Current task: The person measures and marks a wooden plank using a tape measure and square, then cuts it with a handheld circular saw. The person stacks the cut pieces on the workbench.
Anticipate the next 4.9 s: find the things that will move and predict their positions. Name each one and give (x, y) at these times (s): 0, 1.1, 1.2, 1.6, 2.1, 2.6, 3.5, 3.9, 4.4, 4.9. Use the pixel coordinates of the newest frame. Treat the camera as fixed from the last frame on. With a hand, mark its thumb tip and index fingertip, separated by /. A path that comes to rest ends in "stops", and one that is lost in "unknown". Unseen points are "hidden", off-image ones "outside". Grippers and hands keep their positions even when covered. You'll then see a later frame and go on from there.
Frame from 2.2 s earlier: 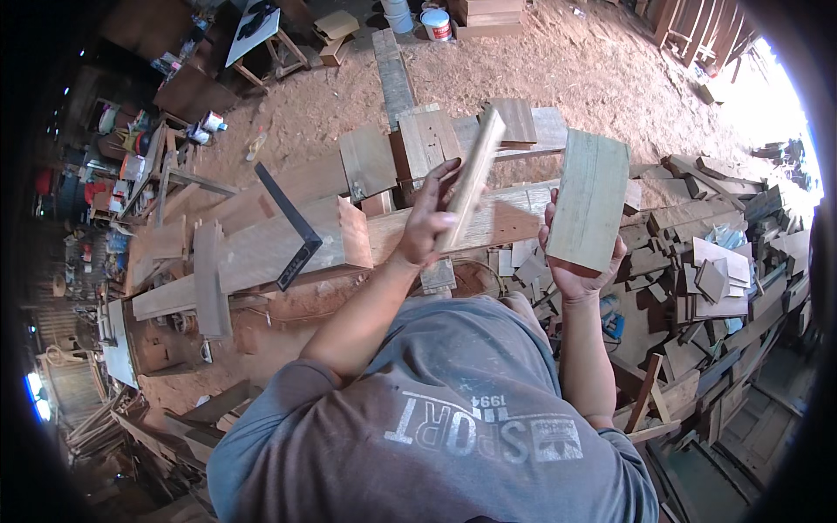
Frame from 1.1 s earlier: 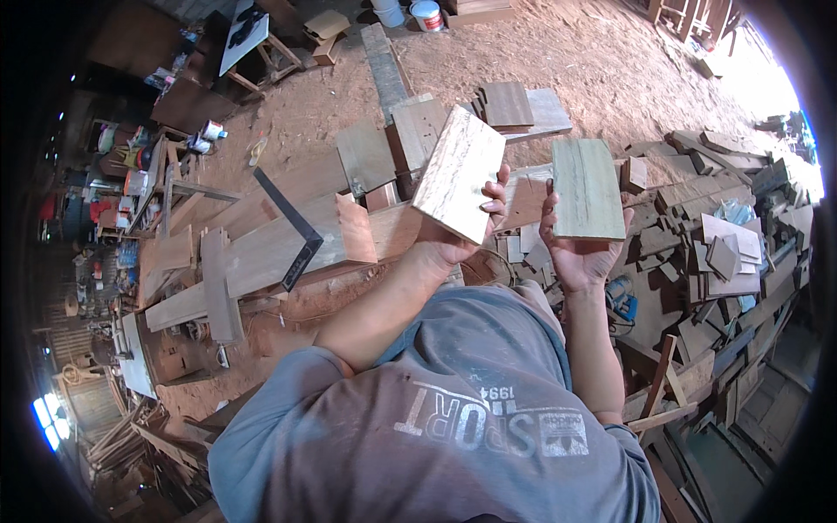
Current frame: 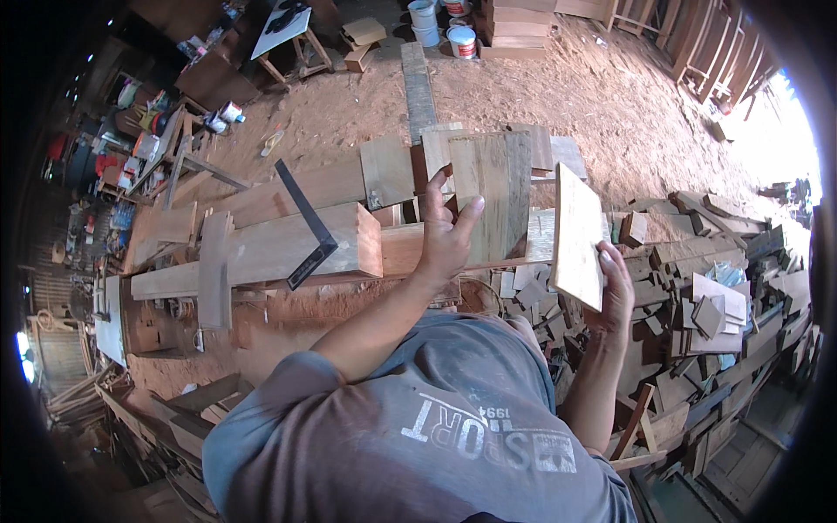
short board with dark streaked grain: (492, 196) (493, 236) (483, 264) (507, 225) (497, 219) (477, 234) hidden hidden hidden hidden
short plain pale board: (578, 238) (587, 220) (535, 240) (598, 247) (580, 236) (515, 217) (482, 245) stops
left hand: (477, 200)/(454, 168) (486, 230)/(484, 209) (490, 239)/(489, 219) (482, 236)/(489, 217) (486, 239)/(481, 214) (467, 232)/(495, 212) (455, 263)/(446, 241) (468, 266)/(460, 243) stops
right hand: (606, 256)/(598, 242) (604, 221)/(610, 217) (559, 247)/(570, 235) (623, 257)/(619, 252) (597, 251)/(601, 236) (497, 261)/(507, 232) (505, 269)/(492, 221) (510, 270)/(490, 223) (506, 269)/(489, 223) (485, 251)/(484, 212)

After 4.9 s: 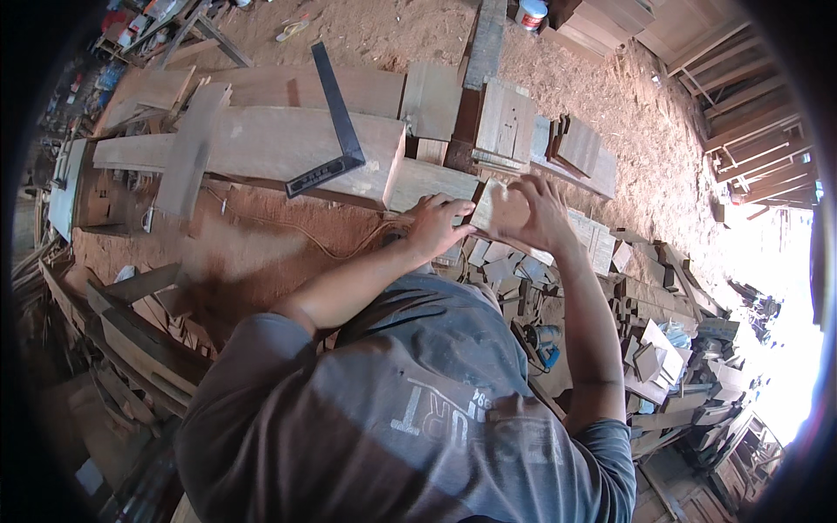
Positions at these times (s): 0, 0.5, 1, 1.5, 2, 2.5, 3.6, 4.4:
short board with grey-green grain: hidden hidden (506, 114) (553, 153) (534, 206) (515, 220) stops
short tan board with small holes: (507, 123) (515, 112) (434, 95) stops
right hand: (500, 223)/(515, 186) (482, 129)/(514, 111) (442, 111)/(477, 92) (585, 169)/(551, 136) (567, 208)/(555, 196) (531, 220)/(542, 191) (513, 246)/(523, 188) (503, 203)/(525, 164)

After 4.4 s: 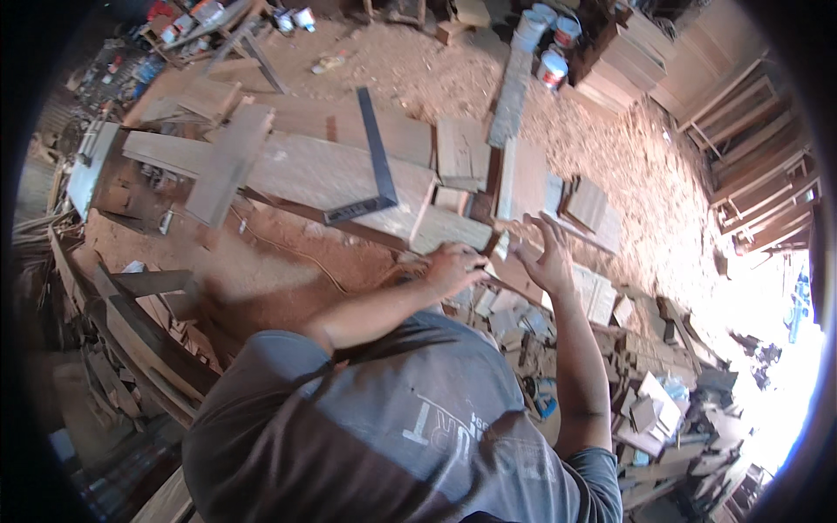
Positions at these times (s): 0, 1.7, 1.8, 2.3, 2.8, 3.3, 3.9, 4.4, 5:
short board with grey-green grain: (521, 268) (555, 254) (553, 251) (533, 261) (526, 265) stops
left hand: (487, 277)/(485, 261) (522, 278)/(534, 254) (519, 270)/(527, 245) (494, 259)/(488, 223) (485, 274)/(490, 245) (482, 273)/(487, 251) (479, 269)/(483, 258) (484, 277)/(484, 258) (487, 276)/(489, 261)
right hand: (513, 253)/(536, 218) (561, 276)/(575, 249) (556, 276)/(583, 246) (518, 295)/(540, 244) (513, 295)/(530, 242) (515, 299)/(534, 242) (517, 297)/(535, 243) (521, 298)/(541, 236) (524, 295)/(539, 240)

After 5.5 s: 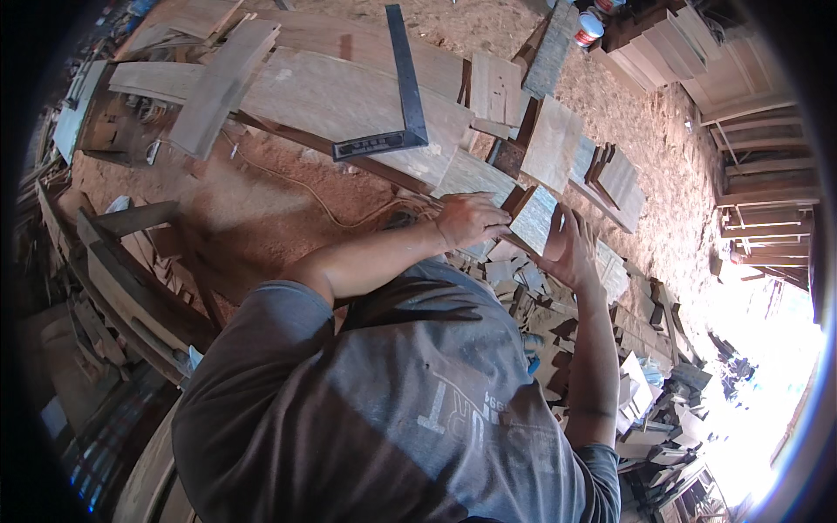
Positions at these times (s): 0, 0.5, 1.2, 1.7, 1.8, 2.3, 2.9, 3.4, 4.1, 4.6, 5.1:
left hand: (504, 233)/(506, 221) (499, 232)/(503, 222) (502, 234)/(503, 210) (498, 231)/(497, 209) (499, 231)/(496, 210) (500, 231)/(495, 210) (498, 232)/(492, 216) (497, 232)/(491, 218) (497, 229)/(493, 213) stops
right hand: (539, 258)/(564, 204) (535, 256)/(560, 201) (558, 256)/(599, 215) (560, 289)/(583, 279) (555, 288)/(571, 284) (554, 283)/(560, 281) (558, 283)/(561, 279) (556, 281)/(560, 280) (554, 281)/(562, 278) (554, 279)/(559, 278) (554, 279)/(570, 280)

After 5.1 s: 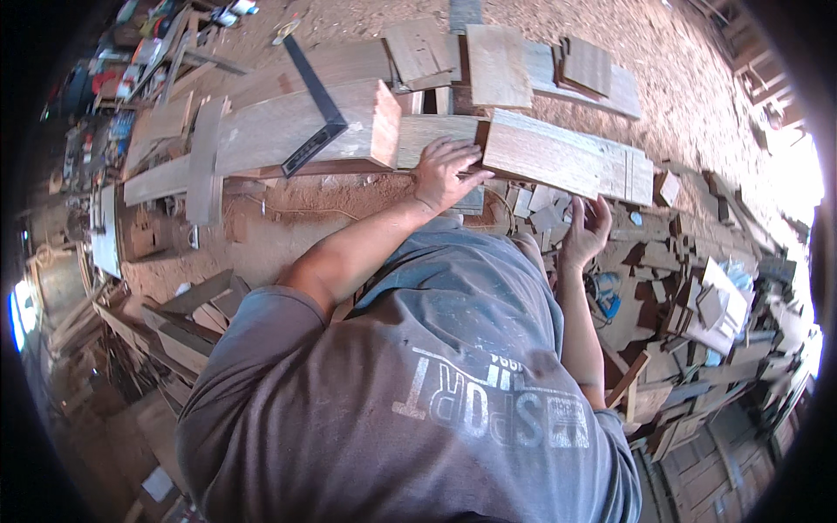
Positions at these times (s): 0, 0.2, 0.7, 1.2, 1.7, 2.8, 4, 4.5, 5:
left hand: (490, 171)/(479, 155) (491, 172)/(483, 159) (496, 173)/(490, 165) stops
right hand: (578, 201)/(597, 195) (580, 200)/(607, 185) (593, 204)/(611, 188) (593, 202)/(610, 186) (577, 191)/(603, 162) (543, 185)/(538, 124) (551, 184)/(534, 121) stops

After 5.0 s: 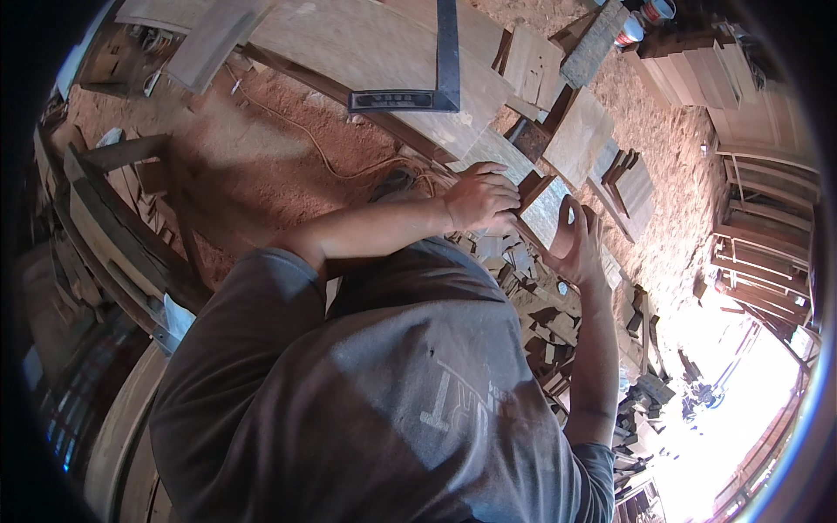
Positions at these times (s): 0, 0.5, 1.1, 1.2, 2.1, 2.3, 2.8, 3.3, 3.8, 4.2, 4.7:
left hand: (510, 217)/(515, 205) (510, 224)/(518, 199) (509, 220)/(518, 200) (509, 221)/(517, 200) (506, 218)/(511, 199) (508, 216)/(522, 188) (504, 212)/(526, 199) unknown
right hand: (547, 249)/(571, 197) (543, 255)/(575, 195) (547, 251)/(574, 194) (547, 252)/(573, 193) (542, 253)/(572, 191) (545, 261)/(592, 204) (553, 265)/(590, 214) stops

